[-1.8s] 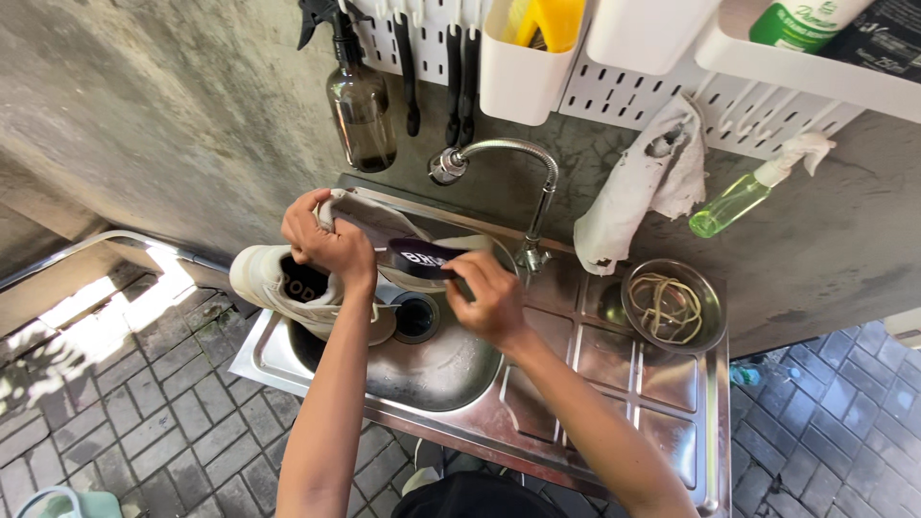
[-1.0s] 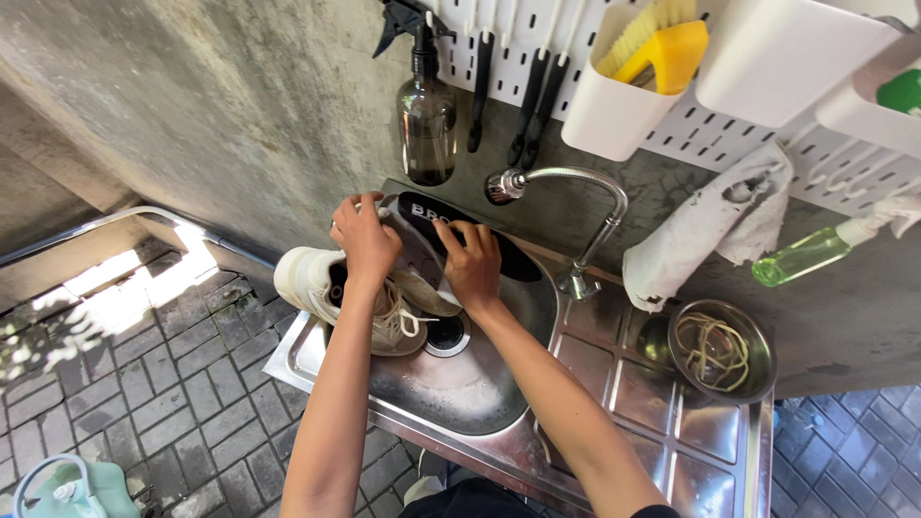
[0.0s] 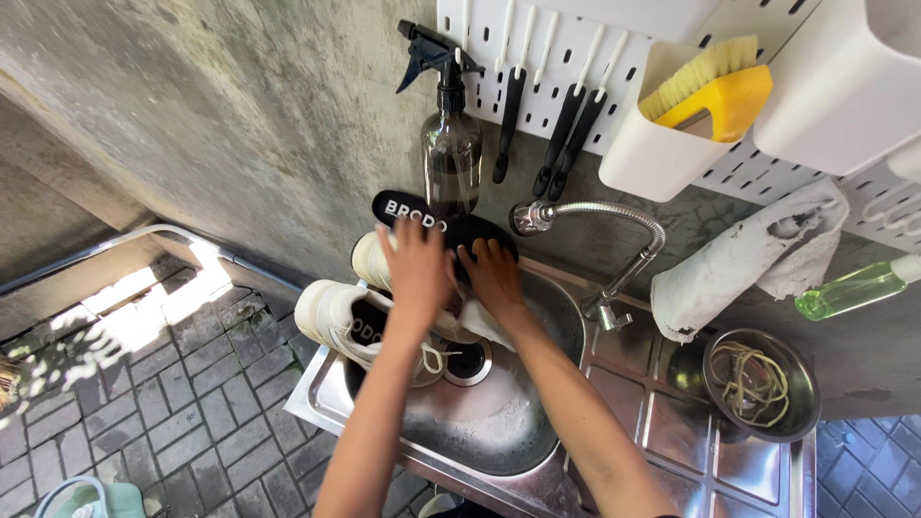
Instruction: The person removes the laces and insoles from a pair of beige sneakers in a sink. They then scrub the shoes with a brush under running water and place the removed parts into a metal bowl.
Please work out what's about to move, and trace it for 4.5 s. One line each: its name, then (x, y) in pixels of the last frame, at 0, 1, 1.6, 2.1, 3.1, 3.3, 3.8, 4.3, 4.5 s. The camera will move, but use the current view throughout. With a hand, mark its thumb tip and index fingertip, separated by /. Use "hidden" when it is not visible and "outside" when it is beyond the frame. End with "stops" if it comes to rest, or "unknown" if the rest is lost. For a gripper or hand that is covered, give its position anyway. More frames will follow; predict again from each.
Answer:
beige sneaker with laces: (368, 328) (369, 334) (369, 342) (606, 428) (656, 431) (650, 426) (658, 432) (665, 436) (670, 442)
cream shoelace: (429, 354) (420, 342) (417, 362) (605, 417) (648, 422) (638, 416) (655, 404) (660, 412) (645, 407)
left hand: (445, 255)/(429, 227) (387, 350)/(381, 338) (400, 364)/(372, 367) (603, 400)/(569, 393) (648, 419)/(662, 410) (643, 420)/(662, 405) (674, 428)/(660, 423) (665, 422)/(663, 426) (670, 429)/(658, 418)
right hand: (473, 256)/(463, 248) (424, 321)/(407, 325) (415, 345)/(401, 325) (651, 412)/(629, 368) (700, 429)/(697, 402) (687, 443)/(684, 424) (732, 410)/(722, 406) (770, 411)/(765, 409) (675, 433)/(678, 388)

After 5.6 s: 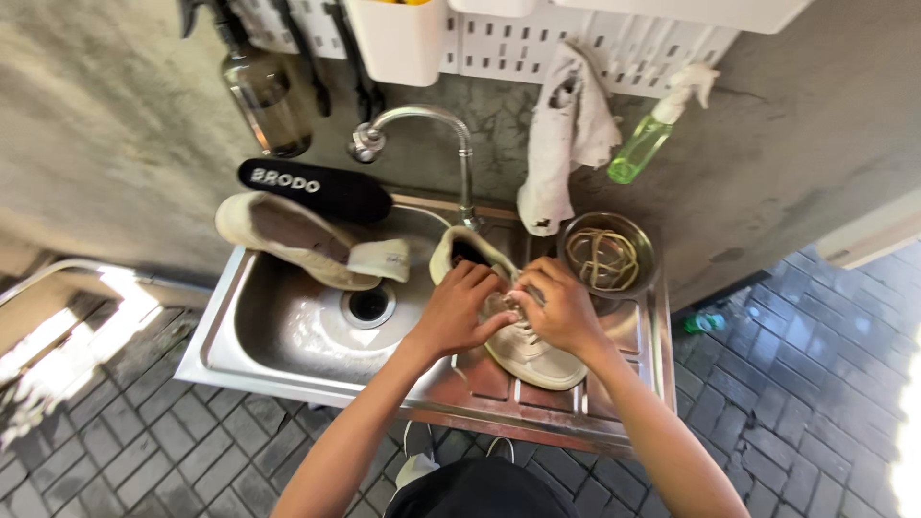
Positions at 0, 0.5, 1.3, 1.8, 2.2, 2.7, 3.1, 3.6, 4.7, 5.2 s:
cream shoelace: (515, 309) (514, 308) (516, 282) (522, 280) (527, 282) (523, 287) (525, 297) (536, 292) (532, 310) (529, 301)
left hand: (514, 311)/(497, 295) (510, 310)/(499, 292) (505, 301)/(504, 297) (505, 282)/(514, 268) (521, 287)/(519, 283) (512, 269)/(519, 260) (508, 268)/(525, 265) (515, 268)/(526, 267) (528, 282)/(534, 278) (514, 266)/(516, 257)
right hand: (511, 293)/(518, 292) (516, 305)/(528, 302) (516, 301)/(512, 303) (510, 289)/(512, 291) (517, 297)/(514, 295) (526, 296)/(523, 295) (531, 289)/(529, 275) (581, 288)/(569, 288) (526, 314)/(537, 313) (541, 318)/(551, 326)

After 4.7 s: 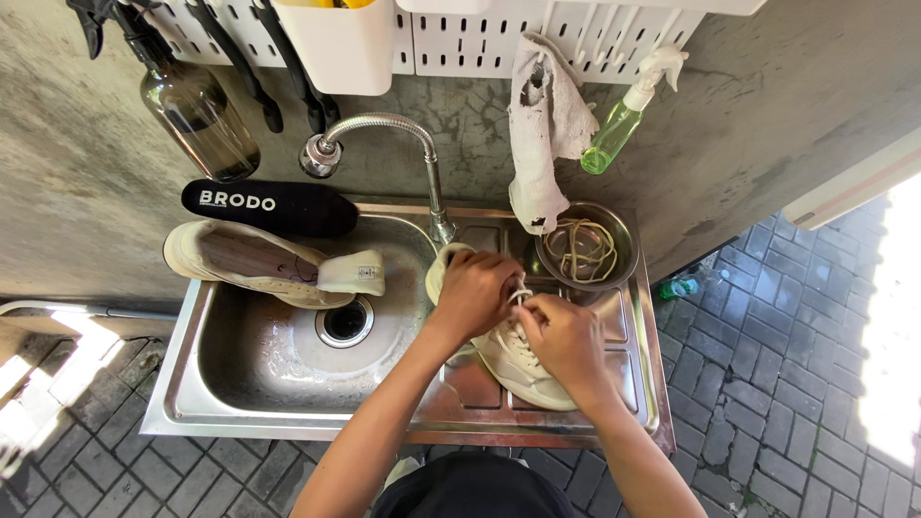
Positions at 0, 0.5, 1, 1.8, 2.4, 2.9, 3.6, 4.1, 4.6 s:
beige sneaker with laces: (507, 328) (502, 315) (501, 318) (502, 315) (499, 315) (498, 318) (501, 316) stops
cream shoelace: (520, 314) (515, 304) (515, 306) (524, 305) (522, 305) (498, 311) (517, 314) (518, 332) (528, 321)
left hand: (512, 285)/(517, 280) (496, 271)/(497, 261) (491, 295)/(499, 285) (484, 303)/(499, 283) (478, 303)/(489, 283) (480, 301)/(485, 289) (477, 299)/(493, 283) (500, 316)/(483, 307) (501, 296)/(488, 292)
right hand: (513, 319)/(524, 316) (529, 320)/(540, 328) (520, 279)/(514, 275) (535, 262)/(547, 276) (537, 277)/(520, 279) (510, 306)/(499, 315) (537, 311)/(522, 299) (506, 308)/(503, 310) (516, 298)/(511, 294)

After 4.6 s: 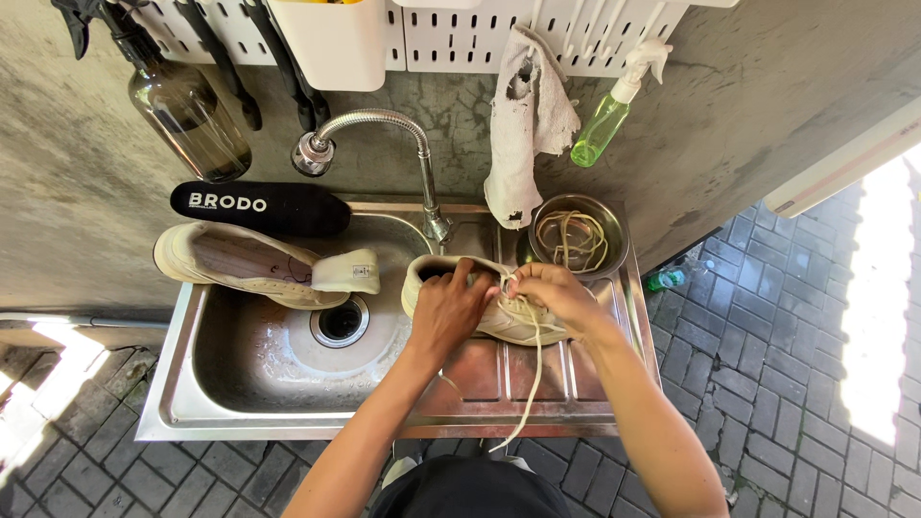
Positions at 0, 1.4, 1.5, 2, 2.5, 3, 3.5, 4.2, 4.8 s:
cream shoelace: (524, 311) (539, 295) (540, 300) (510, 290) (522, 313) (531, 303) (507, 319) (536, 307) (519, 290)
left hand: (496, 288)/(483, 285) (494, 293)/(486, 273) (494, 293)/(485, 271) (489, 264)/(492, 258) (501, 303)/(492, 292) (501, 312)/(489, 298) stops
right hand: (511, 289)/(506, 285) (629, 267)/(613, 284) (616, 266)/(605, 296) (527, 300)/(534, 301) (510, 279)/(512, 281) (523, 263)/(519, 267) (517, 279)/(515, 279) (525, 268)/(525, 270) (532, 278)/(499, 271)

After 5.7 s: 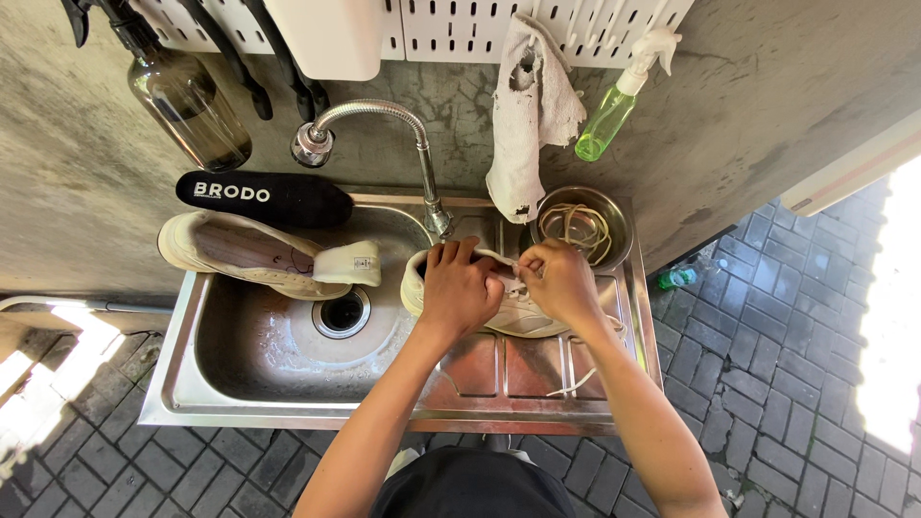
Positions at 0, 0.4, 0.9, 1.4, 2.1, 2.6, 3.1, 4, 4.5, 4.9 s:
cream shoelace: (524, 288) (519, 282) (534, 292) (540, 284) (541, 287) (542, 297) (528, 286) (526, 281) stops
right hand: (518, 277)/(522, 274) (528, 266)/(529, 257) (523, 266)/(519, 256) (546, 259)/(540, 263) (540, 239)/(542, 243) (520, 266)/(517, 265) (543, 294)/(534, 283) (514, 303)/(512, 296) (517, 291)/(522, 288) (520, 297)/(524, 278)

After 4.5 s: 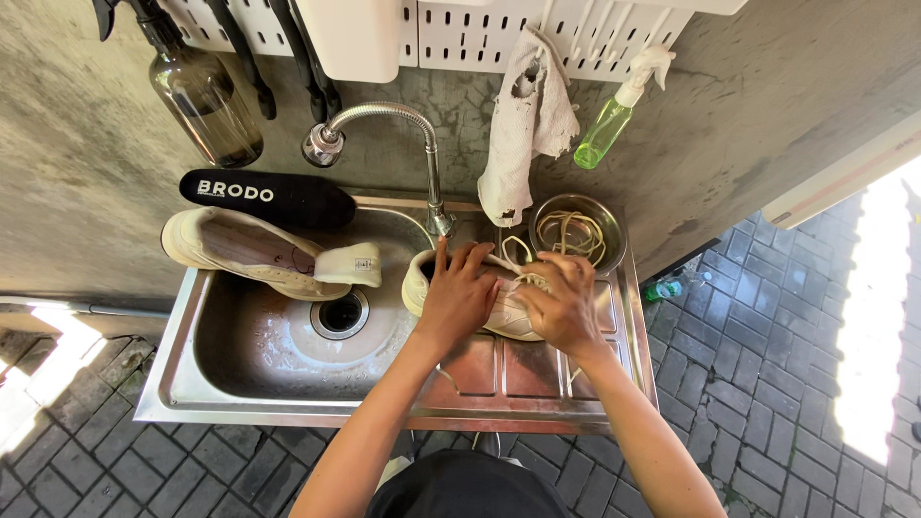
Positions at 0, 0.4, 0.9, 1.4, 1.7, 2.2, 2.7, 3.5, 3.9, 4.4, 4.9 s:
cream shoelace: (525, 281) (526, 280) (527, 279) (524, 280) (537, 286) (525, 280) (528, 294) (529, 290) (526, 297) (537, 295) (536, 296)
left hand: (500, 282)/(490, 281) (500, 283)/(489, 282) (501, 282)/(491, 281) (504, 282)/(494, 280) (502, 280)/(493, 277) (504, 299)/(511, 267) (507, 302)/(510, 279) (505, 301)/(500, 279) (510, 308)/(498, 277) (508, 303)/(496, 273) (505, 301)/(494, 275)
right hand: (516, 293)/(520, 290) (519, 298)/(523, 280) (524, 292)/(521, 257) (511, 291)/(523, 289) (570, 280)/(567, 288) (527, 295)/(532, 298) (533, 291)/(527, 289) (527, 278)/(523, 264) (523, 302)/(518, 292) (540, 303)/(538, 304) (542, 313)/(553, 315)

